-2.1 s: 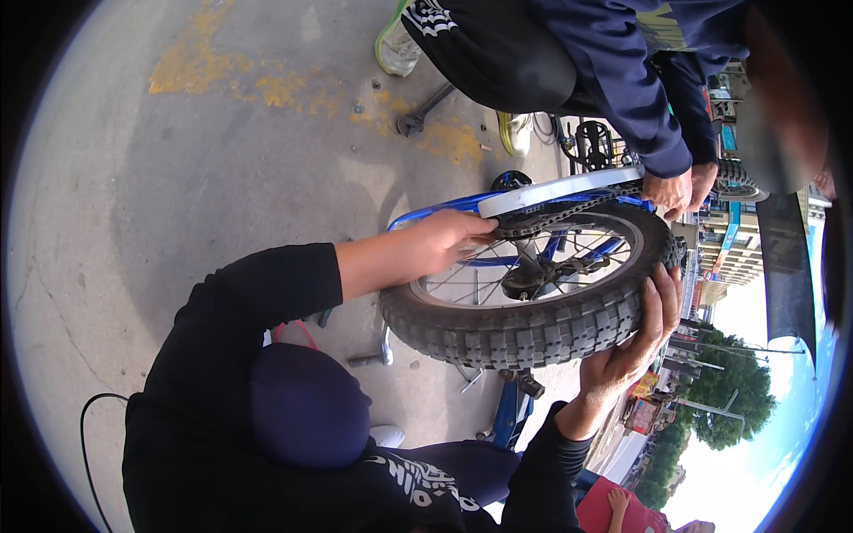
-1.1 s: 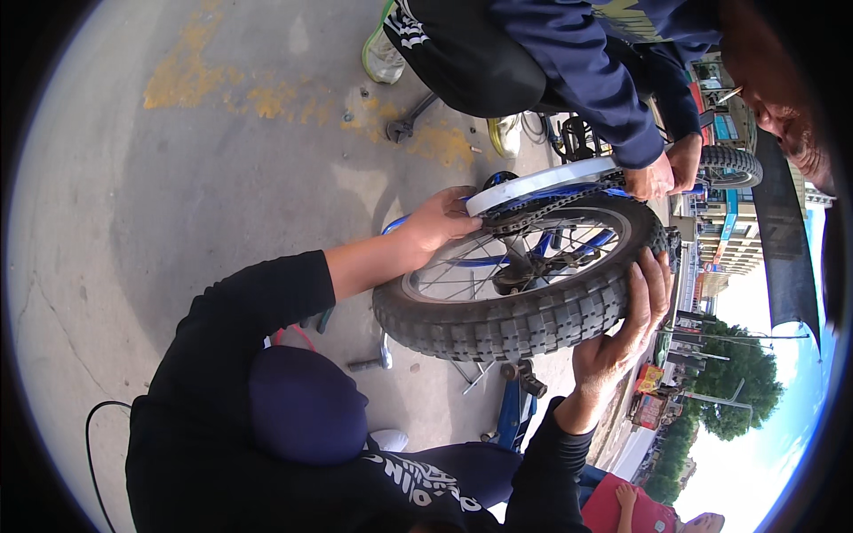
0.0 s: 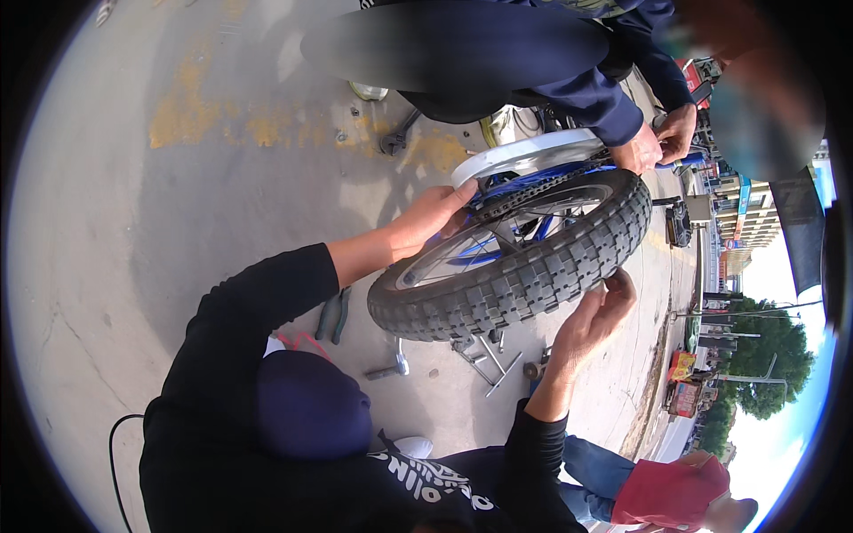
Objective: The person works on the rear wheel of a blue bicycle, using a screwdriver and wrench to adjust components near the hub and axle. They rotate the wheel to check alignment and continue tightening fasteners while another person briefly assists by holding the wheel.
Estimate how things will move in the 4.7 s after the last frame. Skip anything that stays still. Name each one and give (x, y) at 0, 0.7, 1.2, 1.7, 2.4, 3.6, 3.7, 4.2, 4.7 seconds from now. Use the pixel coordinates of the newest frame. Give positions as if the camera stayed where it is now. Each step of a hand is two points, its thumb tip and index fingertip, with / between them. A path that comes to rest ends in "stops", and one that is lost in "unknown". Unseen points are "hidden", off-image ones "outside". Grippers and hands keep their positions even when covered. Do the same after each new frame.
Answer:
silver T-handle socket wrench: (473, 365) (473, 365) (473, 365) (473, 365) (473, 365) (474, 340) (474, 341) (454, 375) (351, 311)
left hand: (476, 179)/(475, 214) (458, 189)/(458, 198) (450, 181)/(451, 189) (446, 173)/(449, 182) (440, 171)/(445, 177) (414, 168)/(424, 175) (414, 170)/(423, 178) (443, 182)/(445, 190) (452, 195)/(448, 195)
right hand: (592, 284)/(613, 267) (509, 264)/(522, 252) (528, 277)/(510, 265) (478, 277)/(500, 286) (491, 273)/(499, 285) (487, 362)/(485, 361) (488, 363)/(486, 363) (470, 397)/(470, 393) (333, 346)/(337, 350)

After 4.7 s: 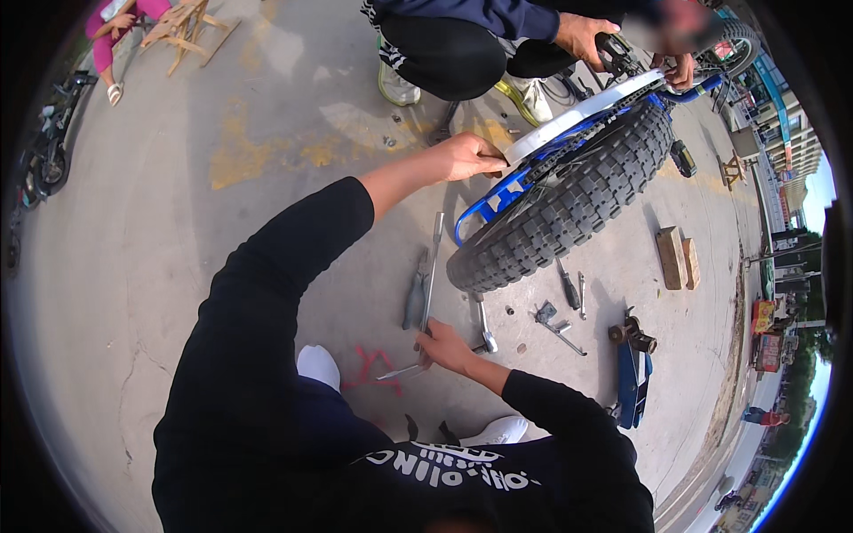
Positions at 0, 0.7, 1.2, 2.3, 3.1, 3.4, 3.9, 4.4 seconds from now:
silver T-handle socket wrench: (429, 293) (451, 233) (447, 238) (444, 239) (447, 242) (446, 242) (459, 240) (465, 227)
left hand: (498, 166)/(495, 169) (516, 189)/(521, 195) (516, 177)/(507, 188) (518, 184)/(512, 195) (519, 185)/(510, 200) (519, 185)/(510, 195) (521, 187)/(517, 193) (421, 213)/(421, 226)
right hand: (418, 333)/(423, 337) (419, 244)/(419, 249) (424, 247)/(422, 250) (425, 240)/(424, 243) (437, 240)/(437, 237) (435, 240)/(432, 242) (445, 234)/(446, 233) (439, 229)/(437, 232)

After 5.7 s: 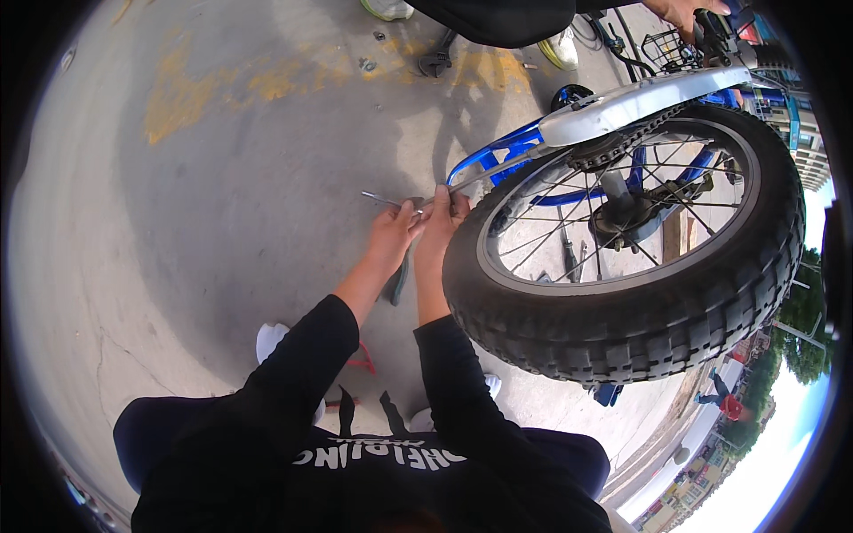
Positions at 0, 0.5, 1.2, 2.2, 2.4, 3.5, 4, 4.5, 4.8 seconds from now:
left hand: (408, 201)/(420, 203) (423, 220)/(428, 208) (403, 203)/(410, 194) (394, 202)/(411, 202) (384, 187)/(404, 198) (391, 200)/(402, 198) (394, 190)/(408, 208) (400, 207)/(410, 214) (398, 213)/(409, 204)
right hand: (441, 190)/(435, 195) (444, 195)/(434, 200) (423, 197)/(416, 194) (420, 199)/(413, 196) (417, 197)/(411, 195) (412, 199)/(408, 193) stops

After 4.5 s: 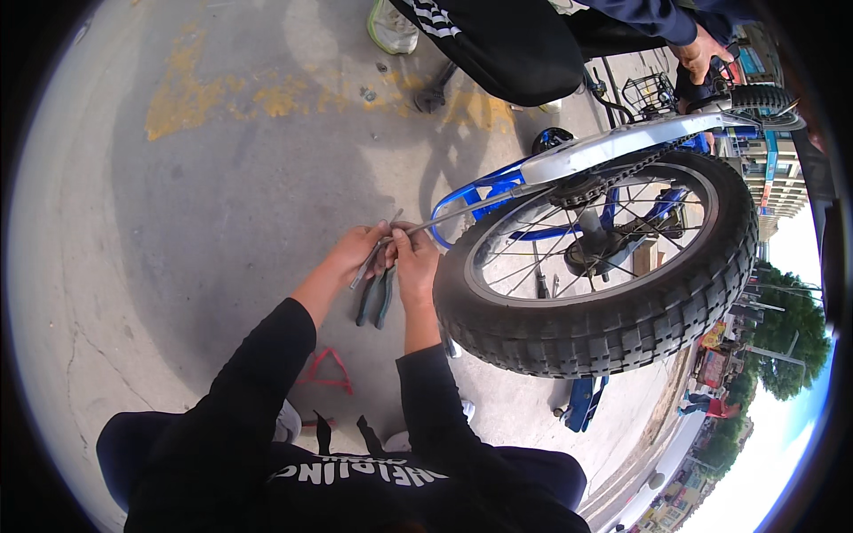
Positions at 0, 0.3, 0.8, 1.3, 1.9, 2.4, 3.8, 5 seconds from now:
silver T-handle socket wrench: (444, 217) (441, 218) (443, 216) (440, 218) (440, 221) (447, 219) (481, 209) (475, 212)
left hand: (386, 234)/(394, 242) (384, 240)/(394, 232) (377, 242)/(391, 241) (372, 233)/(389, 246) (386, 246)/(394, 247) (381, 248)/(392, 248) (541, 176)/(545, 183) (545, 170)/(554, 176)
right hand: (393, 231)/(389, 230) (397, 229)/(393, 225) (398, 230)/(403, 226) (397, 230)/(398, 224) (401, 236)/(401, 229) (400, 234)/(401, 229) (407, 229)/(402, 223) (413, 217)/(420, 209)

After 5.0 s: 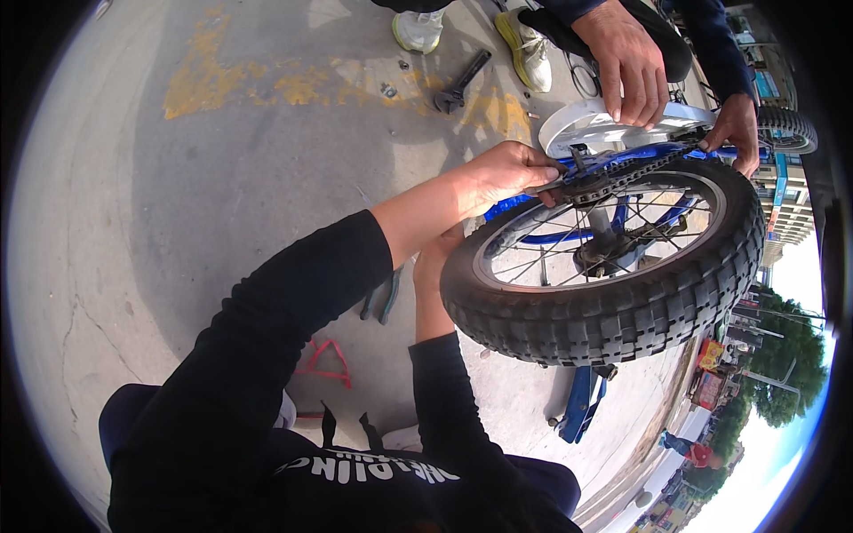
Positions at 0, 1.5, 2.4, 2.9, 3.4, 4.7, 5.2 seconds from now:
silver T-handle socket wrench: (486, 211) (401, 328) (399, 358) (371, 357) (522, 295) (513, 249) (425, 379)
left hand: (558, 173)/(566, 180) (567, 182)/(566, 183) (556, 183)/(562, 185) (445, 173)/(437, 184) (406, 129)/(406, 139) (415, 142)/(421, 153) (563, 196)/(574, 193)
right hand: (425, 212)/(432, 205) (390, 329)/(393, 332) (404, 369)/(405, 363) (388, 364)/(374, 360) (472, 378)/(436, 392) (514, 310)/(474, 311) (420, 429)/(409, 445)

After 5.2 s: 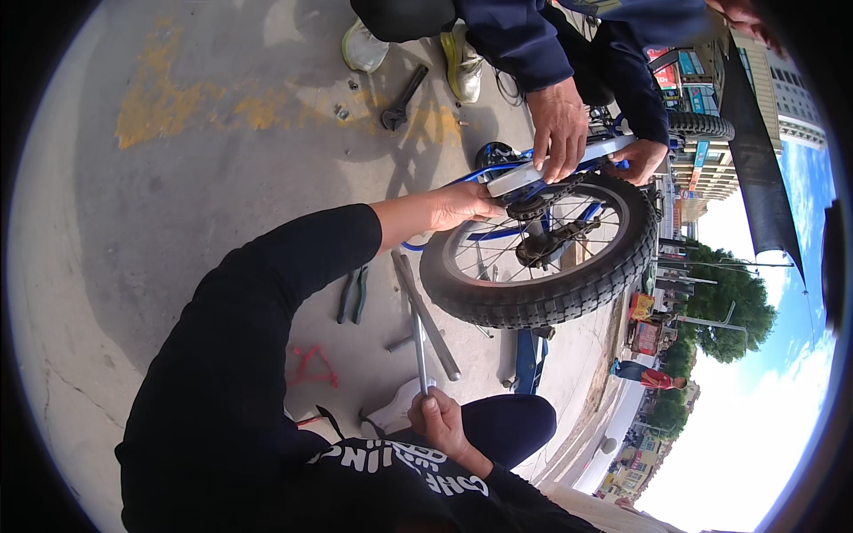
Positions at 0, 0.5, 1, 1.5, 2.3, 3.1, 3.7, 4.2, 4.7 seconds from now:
silver T-handle socket wrench: (421, 360) (428, 363) (414, 347) (394, 343) (405, 346) stops
left hand: (501, 206)/(508, 201) (498, 194)/(496, 191) (492, 197)/(489, 191) (497, 199)/(496, 191) (502, 193)/(498, 191) (507, 198)/(504, 194) (509, 202)/(504, 197) (512, 198)/(510, 223) (504, 217)/(503, 215)
right hand: (426, 398)/(418, 414) (459, 390)/(466, 391) (435, 353)/(437, 348) (426, 339)/(425, 334) (498, 301)/(493, 289) (558, 207)/(523, 194) (556, 205)/(516, 198) stops

